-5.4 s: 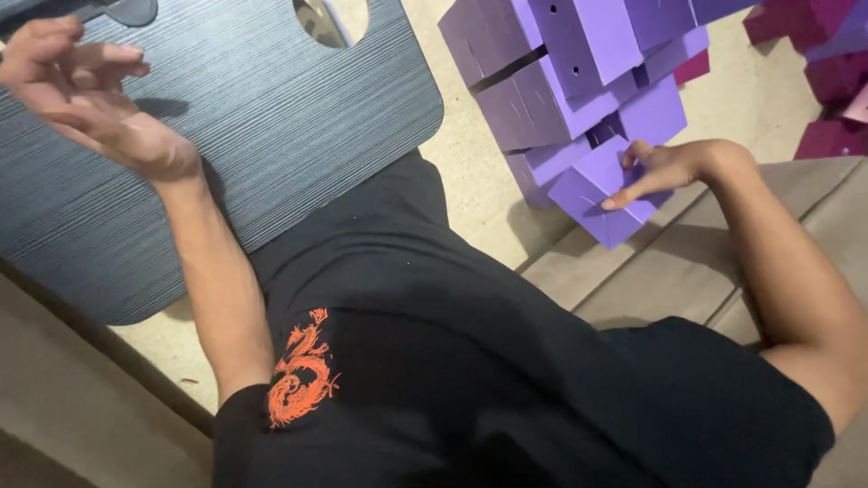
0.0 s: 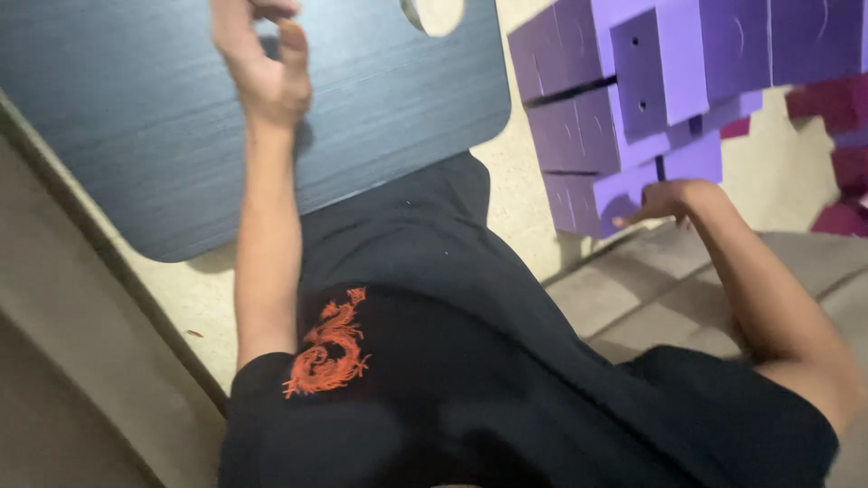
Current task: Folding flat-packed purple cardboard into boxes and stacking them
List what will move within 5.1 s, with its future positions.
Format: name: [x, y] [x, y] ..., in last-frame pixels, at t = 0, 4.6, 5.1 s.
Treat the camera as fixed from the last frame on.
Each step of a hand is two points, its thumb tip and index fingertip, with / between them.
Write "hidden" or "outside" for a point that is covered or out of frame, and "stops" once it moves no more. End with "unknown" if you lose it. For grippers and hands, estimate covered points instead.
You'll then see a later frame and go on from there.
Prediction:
assembled purple box: [610, 201] [596, 274] [596, 274]
right hand: [615, 223]/[643, 211] [348, 87]/[375, 90] [348, 88]/[374, 93]

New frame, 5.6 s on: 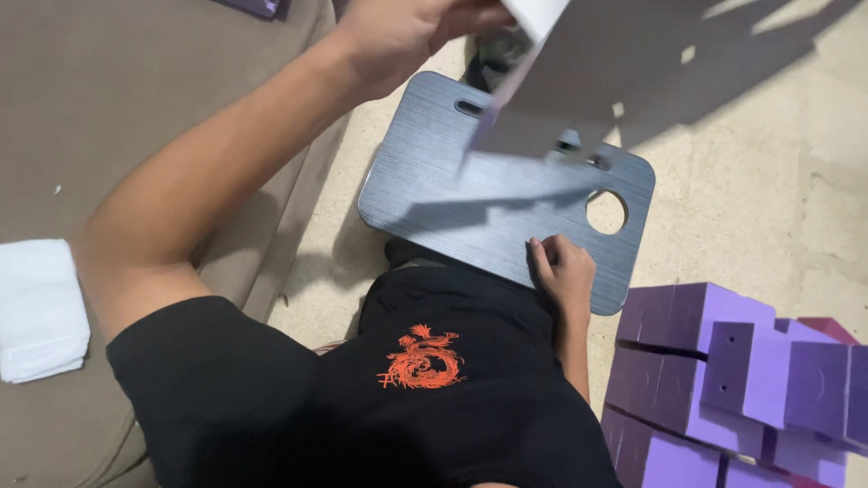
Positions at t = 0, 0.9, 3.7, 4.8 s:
flat purple and white cardboard blank: [637, 68] [516, 183] [519, 180] [473, 158]
left hand: [506, 33]/[530, 14] [429, 173]/[434, 163] [420, 224]/[459, 197] [467, 208]/[501, 188]
right hand: [535, 241]/[546, 258] [558, 238]/[559, 250] unknown

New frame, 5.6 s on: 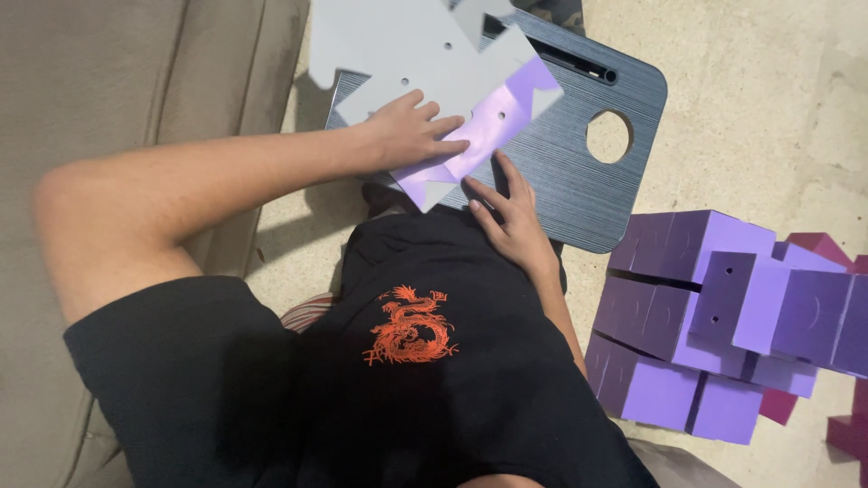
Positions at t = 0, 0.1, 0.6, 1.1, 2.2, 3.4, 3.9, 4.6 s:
flat purple and white cardboard blank: [441, 92] [432, 88] [415, 103] [404, 98] [403, 91] [402, 87] stops
left hand: [431, 151]/[466, 143] [439, 158]/[463, 136] [432, 171]/[462, 157] stops
right hand: [473, 205]/[465, 180] [472, 204]/[464, 180] [494, 188]/[486, 173] [503, 157]/[493, 148] [516, 93]/[504, 86] [516, 106]/[518, 77] [517, 114]/[519, 77] [505, 116]/[518, 77]

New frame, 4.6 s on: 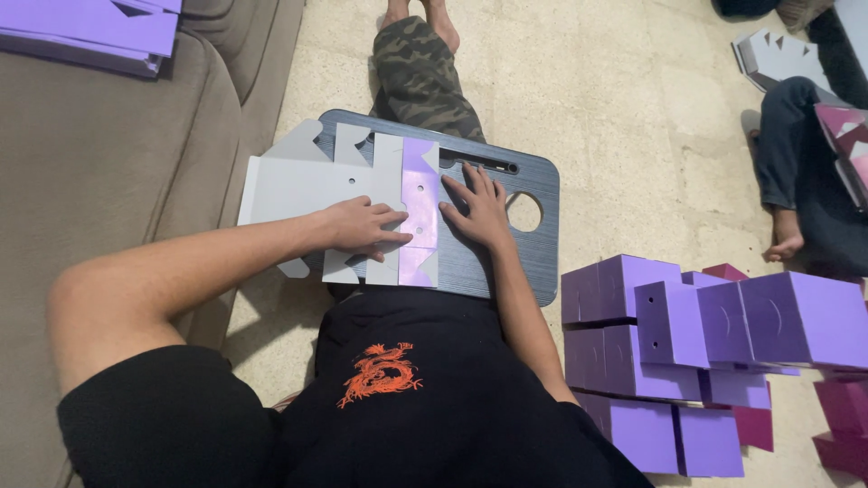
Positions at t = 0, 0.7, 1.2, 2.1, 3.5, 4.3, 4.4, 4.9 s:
flat purple and white cardboard blank: [351, 194] [364, 203] [412, 200] [390, 204] [419, 194] [410, 197] [403, 190] [404, 189]
left hand: [384, 259]/[409, 240] [430, 251]/[435, 226] [473, 261]/[472, 226] [425, 200]/[429, 197] [422, 228]/[429, 225] [425, 223]/[433, 196] [425, 218]/[428, 191] [432, 219]/[428, 190]
right hand: [437, 206]/[442, 178] [452, 202]/[447, 181] [514, 178]/[505, 168] [447, 229]/[437, 210] [436, 224]/[441, 184] [433, 218]/[432, 203] [444, 212]/[445, 210] [443, 218]/[451, 220]

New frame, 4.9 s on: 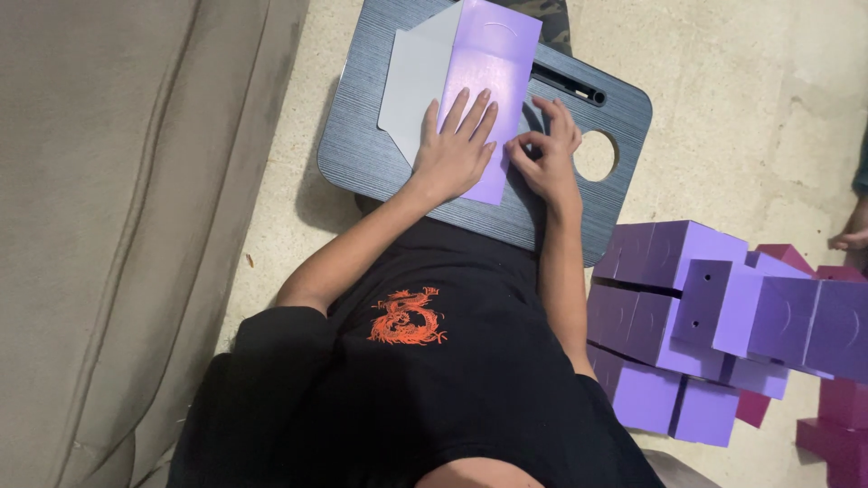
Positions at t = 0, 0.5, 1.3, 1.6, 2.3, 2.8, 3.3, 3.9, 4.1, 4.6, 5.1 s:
flat purple and white cardboard blank: [467, 100] [467, 91] [465, 94] [466, 100] [493, 139] [474, 136] [502, 140] [513, 138] stops
left hand: [493, 144]/[496, 107] [498, 136]/[496, 97] [497, 139]/[495, 100] [497, 148]/[493, 107] [551, 174]/[558, 155] [434, 106]/[406, 70] [459, 104]/[458, 78] [490, 177]/[486, 158] [491, 179]/[483, 161] [449, 166]/[440, 161] [457, 135]/[448, 144]
right hand: [505, 144]/[513, 147] [519, 92]/[521, 103] [530, 58]/[528, 70] [530, 70]/[532, 69] [592, 113]/[550, 107] [576, 162]/[584, 147] [564, 162]/[568, 150] [544, 162]/[555, 141] [520, 170]/[530, 147] [519, 172]/[526, 151] [524, 172]/[525, 154]

